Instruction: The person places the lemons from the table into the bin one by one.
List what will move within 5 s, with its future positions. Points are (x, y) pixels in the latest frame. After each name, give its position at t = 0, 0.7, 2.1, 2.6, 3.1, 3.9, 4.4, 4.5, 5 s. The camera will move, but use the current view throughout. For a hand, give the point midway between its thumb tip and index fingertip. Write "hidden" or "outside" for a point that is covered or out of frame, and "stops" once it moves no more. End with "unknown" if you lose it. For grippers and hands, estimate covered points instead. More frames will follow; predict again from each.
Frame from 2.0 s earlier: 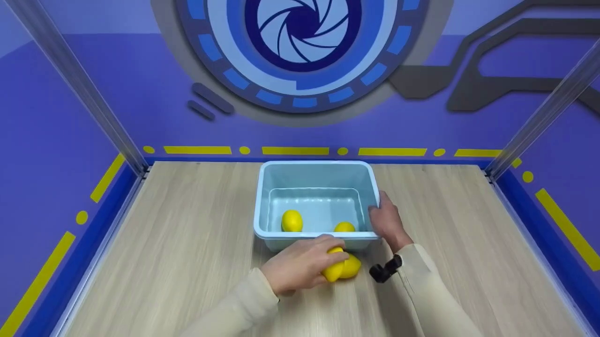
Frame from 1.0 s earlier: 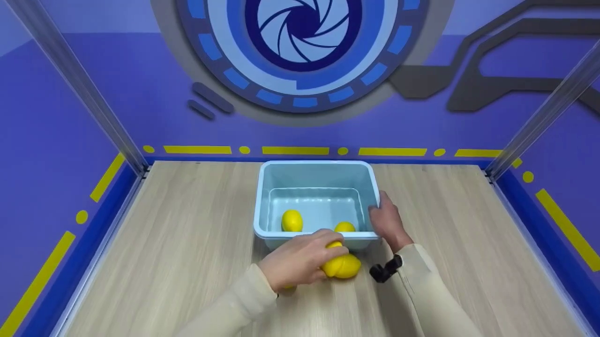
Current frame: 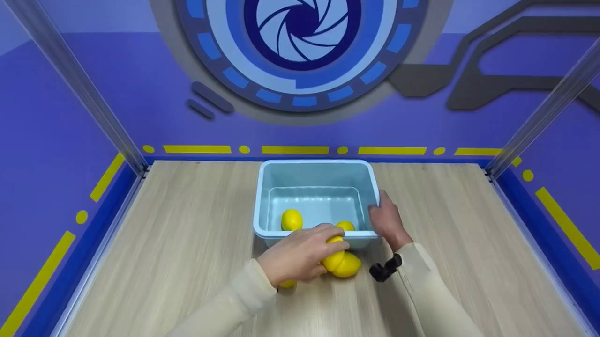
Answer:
yellow lemon: (333, 254) (332, 249) (328, 236) (328, 232) (327, 229) (326, 225) (326, 223) stops
left hand: (340, 257) (339, 253) (336, 243) (338, 239) (337, 237) (337, 233) (336, 231) stops

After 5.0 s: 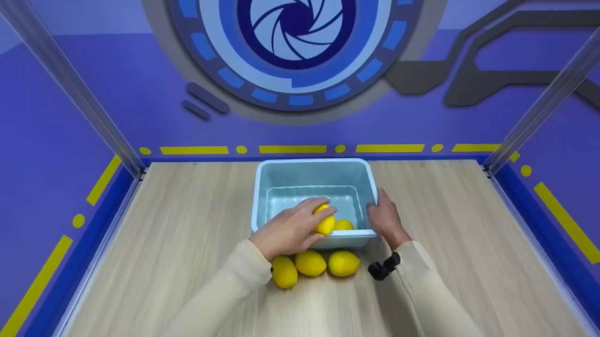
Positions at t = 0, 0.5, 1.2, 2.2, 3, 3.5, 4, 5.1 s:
yellow lemon: (323, 220) (323, 218) (320, 216) (320, 214) (319, 214) (318, 214) (314, 207) (314, 207)

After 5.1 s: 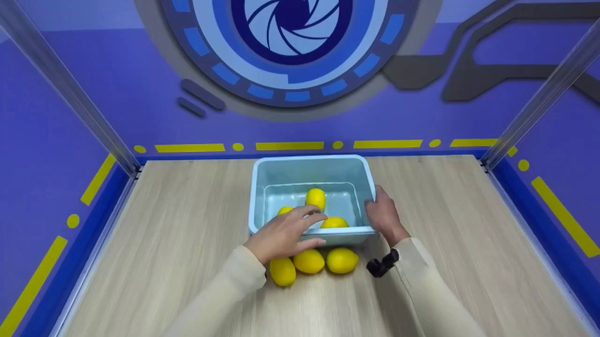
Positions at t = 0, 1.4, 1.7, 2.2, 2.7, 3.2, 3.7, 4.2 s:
left hand: (329, 233) (326, 244) (327, 249) (327, 254) (320, 258) (316, 263) (312, 265) (307, 269)

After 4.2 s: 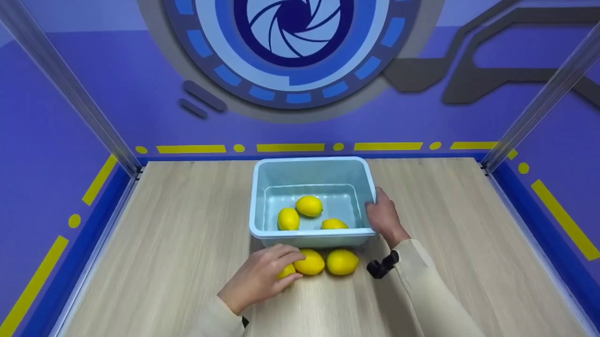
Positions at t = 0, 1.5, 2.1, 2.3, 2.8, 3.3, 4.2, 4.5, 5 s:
left hand: (307, 270) (297, 280) (295, 280) (295, 283) (295, 292) (294, 291) (296, 287) stops

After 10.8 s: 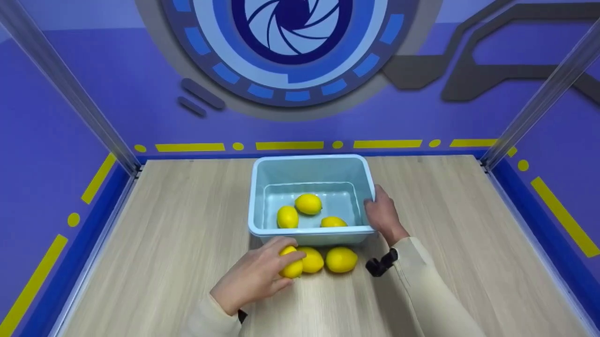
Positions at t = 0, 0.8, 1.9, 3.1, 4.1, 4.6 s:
yellow lemon: (291, 262) (291, 257) (293, 250) (294, 241) (291, 235) (290, 230)
left hand: (304, 271) (305, 266) (307, 260) (307, 252) (305, 244) (304, 241)

